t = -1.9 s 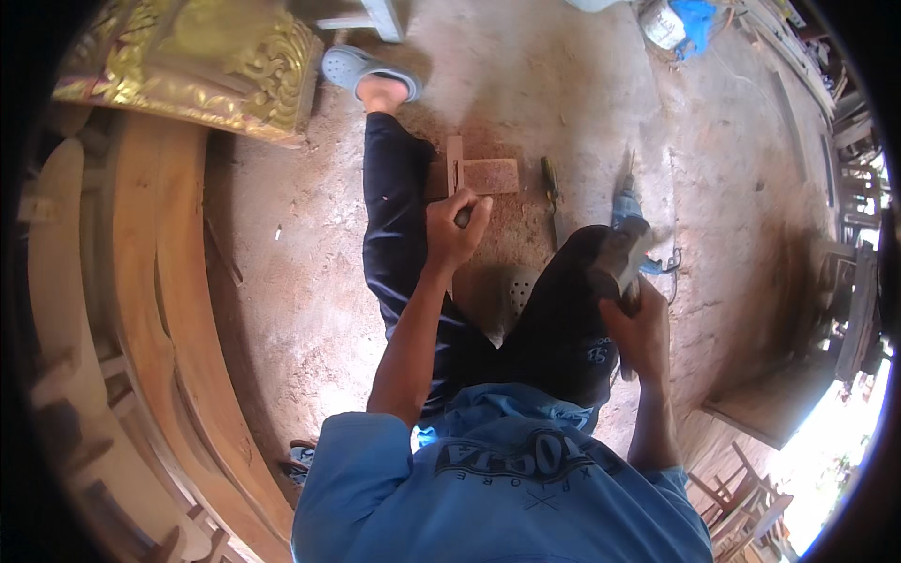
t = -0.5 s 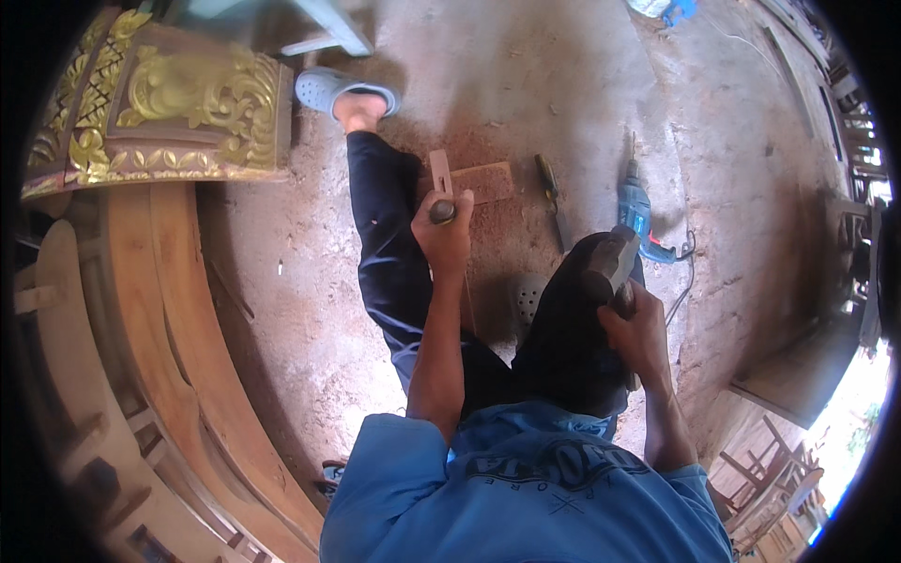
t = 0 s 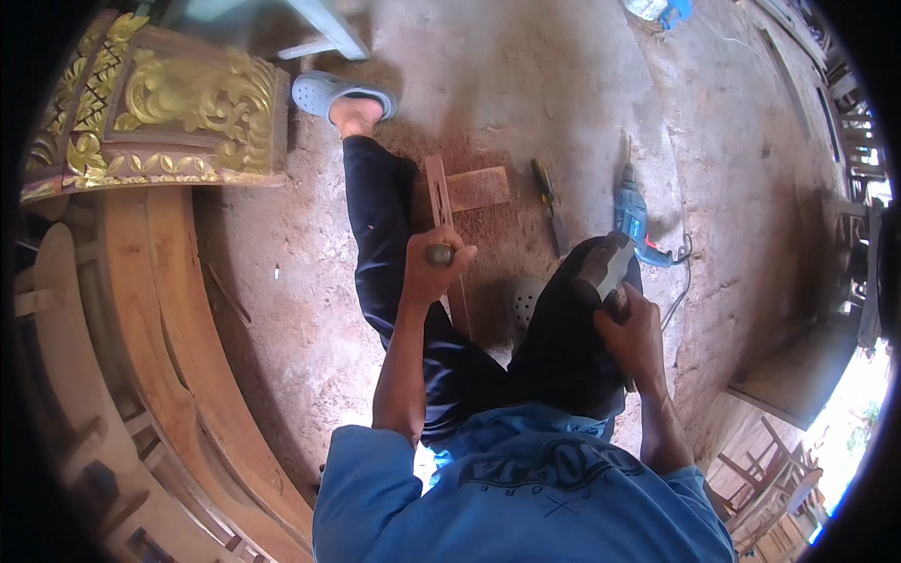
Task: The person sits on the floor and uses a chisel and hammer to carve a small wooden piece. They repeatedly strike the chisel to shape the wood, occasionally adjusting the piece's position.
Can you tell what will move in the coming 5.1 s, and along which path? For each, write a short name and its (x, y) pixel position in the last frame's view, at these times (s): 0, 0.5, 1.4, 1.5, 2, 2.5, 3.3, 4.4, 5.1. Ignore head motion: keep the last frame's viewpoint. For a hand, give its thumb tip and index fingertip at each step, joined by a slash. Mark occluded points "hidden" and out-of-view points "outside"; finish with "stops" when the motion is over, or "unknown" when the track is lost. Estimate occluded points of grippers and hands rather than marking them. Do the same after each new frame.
short sledge hammer with wooden handle: (608, 284) (606, 277) (620, 291) (620, 284) (615, 284) (435, 221) (342, 221) (435, 243) (502, 252)
narrow chisel with yellow and black handle: (441, 253) (335, 231) (387, 255) (387, 249) (388, 253) (373, 256) (395, 249) hidden (433, 233)
left hand: (484, 245)/(470, 253) (313, 205)/(304, 208) (376, 231)/(374, 237) (377, 225)/(374, 232) (385, 230)/(380, 238) (356, 236)/(358, 244) (417, 231)/(408, 235) (458, 222)/(452, 205) (457, 226)/(450, 224)
right hand: (601, 312)/(608, 300) (597, 311)/(603, 297) (609, 321)/(616, 302) (609, 314)/(615, 295) (606, 316)/(613, 305) (467, 276)/(472, 242) (392, 263)/(413, 234) (455, 257)/(473, 235) (531, 296)/(539, 270)

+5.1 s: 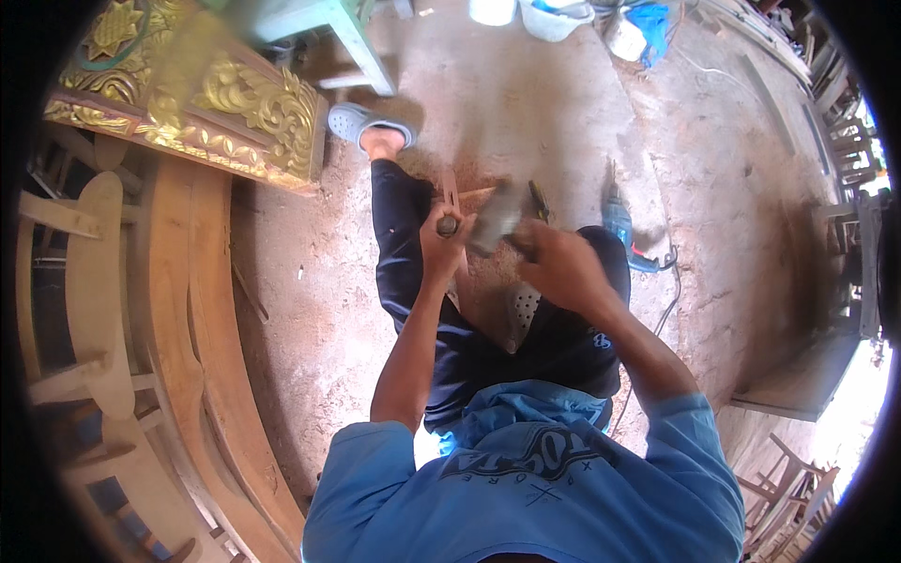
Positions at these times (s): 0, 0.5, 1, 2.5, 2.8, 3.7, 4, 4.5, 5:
short sledge hammer with wooden handle: (503, 228) (603, 248) (590, 246) (515, 181) (574, 159) (611, 243) (609, 256) (586, 263) (592, 262)
narrow chisel with yellow and black handle: (448, 225) (450, 203) (392, 222) (459, 227) (463, 228) (472, 220) (510, 198) (443, 232) (453, 201)
wooden rail with mortise slot: (458, 253) (458, 253) (458, 253) (458, 253) (458, 253) (458, 253) (466, 228) (458, 247) (458, 247)
left hand: (467, 220)/(462, 219) (460, 167)/(455, 177) (431, 210)/(415, 213) (485, 238)/(476, 236) (486, 235)/(480, 230) (492, 208)/(482, 217) (535, 195)/(524, 201) (468, 222)/(458, 231) (477, 190)/(467, 197)
right hand: (527, 262)/(533, 244) (598, 278)/(600, 275) (585, 272)/(592, 260) (528, 223)/(539, 204) (521, 205)/(536, 175) (608, 273)/(615, 255) (605, 285)/(614, 270) (586, 290)/(596, 279) (589, 284)/(597, 274)

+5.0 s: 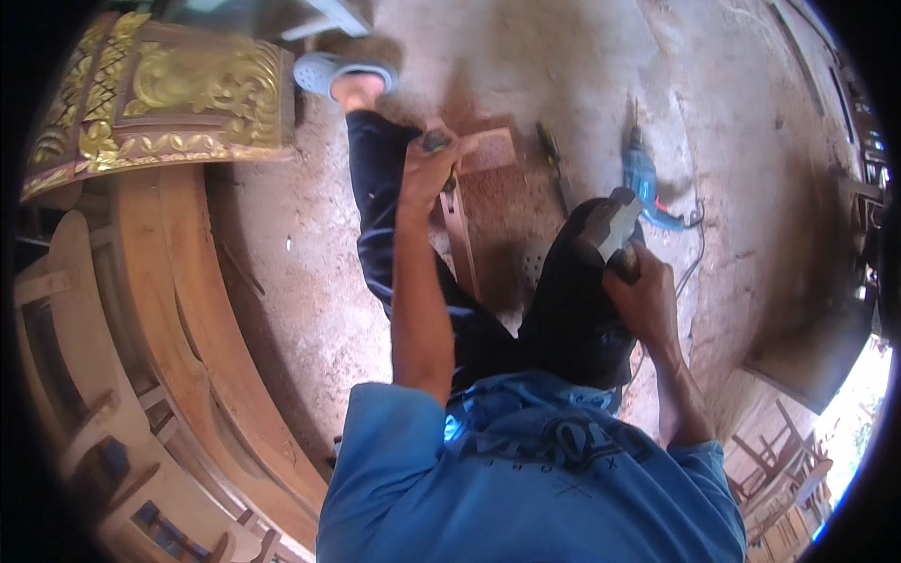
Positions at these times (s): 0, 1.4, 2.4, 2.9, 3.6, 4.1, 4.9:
short sledge hammer with wooden handle: (612, 239) (615, 234) (628, 239) (627, 240) (625, 236) (550, 110) (426, 97)
narrow chisel with yellow and black handle: (441, 158) (342, 100) (411, 80) (412, 80) (424, 73) (404, 97) (422, 105)
left hand: (470, 142)/(458, 152) (361, 44)/(338, 43) (432, 46)/(418, 48) (431, 45)/(417, 47) (452, 56)/(440, 56) (422, 76)/(410, 75) (447, 117)/(438, 97)
right hand: (608, 268)/(618, 253) (612, 263)/(627, 257) (620, 262)/(633, 262) (620, 262)/(632, 261) (619, 259)/(633, 258) (544, 164)/(559, 156) (447, 126)/(465, 111)

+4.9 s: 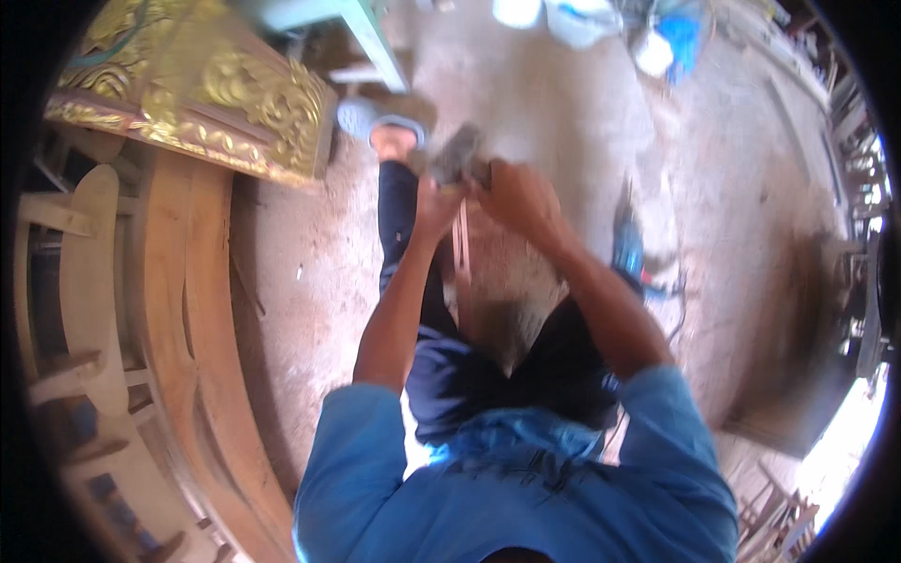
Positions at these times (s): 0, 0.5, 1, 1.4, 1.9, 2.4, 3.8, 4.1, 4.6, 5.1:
short sledge hammer with wooden handle: (463, 160) (712, 28) (589, 13) (475, 165) (492, 173) (627, 289) (599, 287) (599, 290) (609, 289) (594, 285)
narrow chisel with yellow and black handle: (453, 166) (463, 173) (464, 179) (463, 191) (463, 207) (462, 224) (446, 195) (451, 162) (449, 160) (475, 151)
left hand: (473, 181)/(467, 162) (492, 173)/(479, 172) (490, 178)/(479, 178) (488, 167)/(481, 160) (480, 177)/(476, 172) (487, 214)/(478, 223) (453, 160)/(456, 173) (472, 144)/(463, 161) (464, 121)/(458, 137) (482, 106)/(482, 123)
right hand: (477, 187)/(492, 177) outside/(648, 17) (569, 94)/(578, 81) (472, 186)/(491, 167) (506, 197)/(522, 186) (618, 315)/(627, 304) (599, 309)/(611, 299) (598, 312)/(609, 302) (600, 311)/(613, 305) (591, 304)/(603, 300)

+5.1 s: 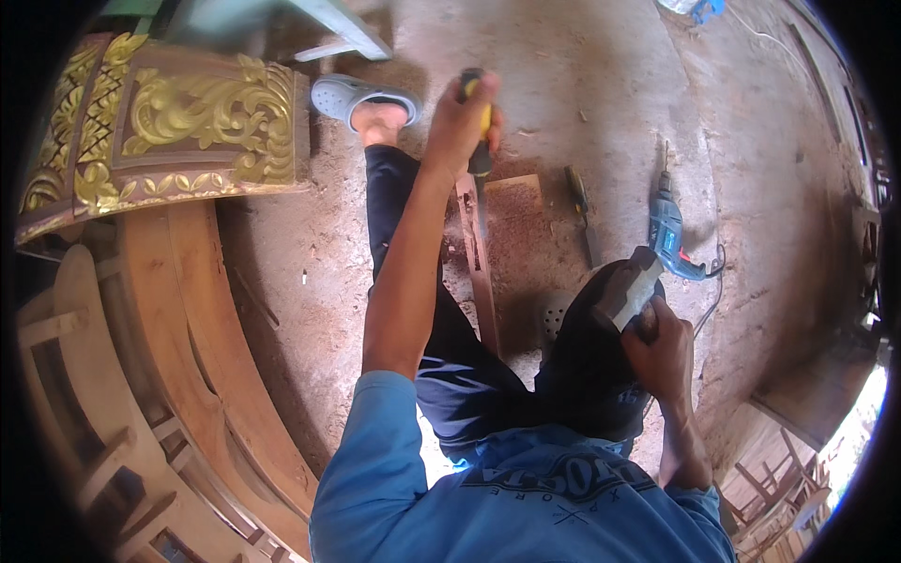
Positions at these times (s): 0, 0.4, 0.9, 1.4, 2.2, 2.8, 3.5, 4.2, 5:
short sledge hammer with wooden handle: (633, 301) (644, 304) (646, 302) (648, 303) (697, 262) (587, 171) (632, 129) (624, 93) (471, 188)
narrow chisel with yellow and black handle: (477, 134) (444, 117) (470, 124) (481, 126) (512, 160) (472, 179) (462, 192) (461, 189) hidden
left hand: (479, 74)/(482, 95) (480, 74)/(470, 89) (519, 97)/(502, 103) (536, 107)/(512, 112) (555, 164)/(529, 147) (516, 185)/(505, 174) (508, 184)/(488, 181) (499, 183)/(483, 182) (486, 186)/(483, 168)
right hand: (629, 327)/(643, 319) (638, 328)/(652, 324) (641, 327)/(654, 323) (641, 327)/(655, 320) (645, 300)/(653, 293) (566, 235)/(576, 202) (601, 208)/(610, 188) (567, 199)/(582, 162) (507, 225)/(519, 197)

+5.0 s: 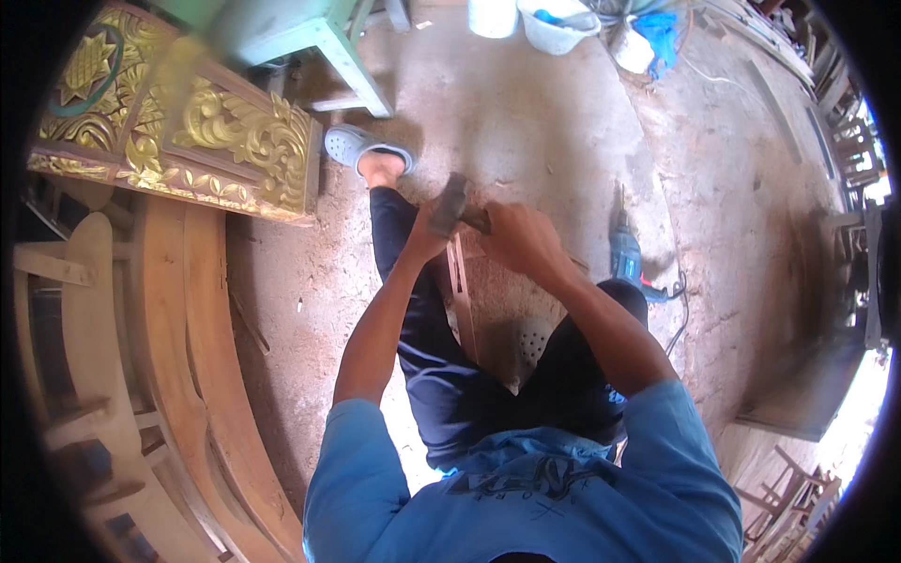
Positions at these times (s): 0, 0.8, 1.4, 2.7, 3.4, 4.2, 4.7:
short sledge hammer with wooden handle: (458, 210) (609, 293) (598, 298) (607, 302) (599, 297) (611, 308) (608, 303)
narrow chisel with yellow and black handle: hidden (452, 252) (449, 228) (512, 285) stops
wide chisel with dark handle: (551, 251) (551, 251) (551, 251) (551, 251) (551, 251) (551, 251) (537, 230)
left hand: (468, 216)/(466, 203) (483, 256)/(466, 249) (471, 212)/(461, 221) (472, 255)/(445, 259) (433, 226)/(416, 234) (555, 236)/(539, 244) (550, 220)/(531, 212)
right hand: (484, 237)/(494, 218) (603, 315)/(616, 309) (596, 316)/(612, 314) stops

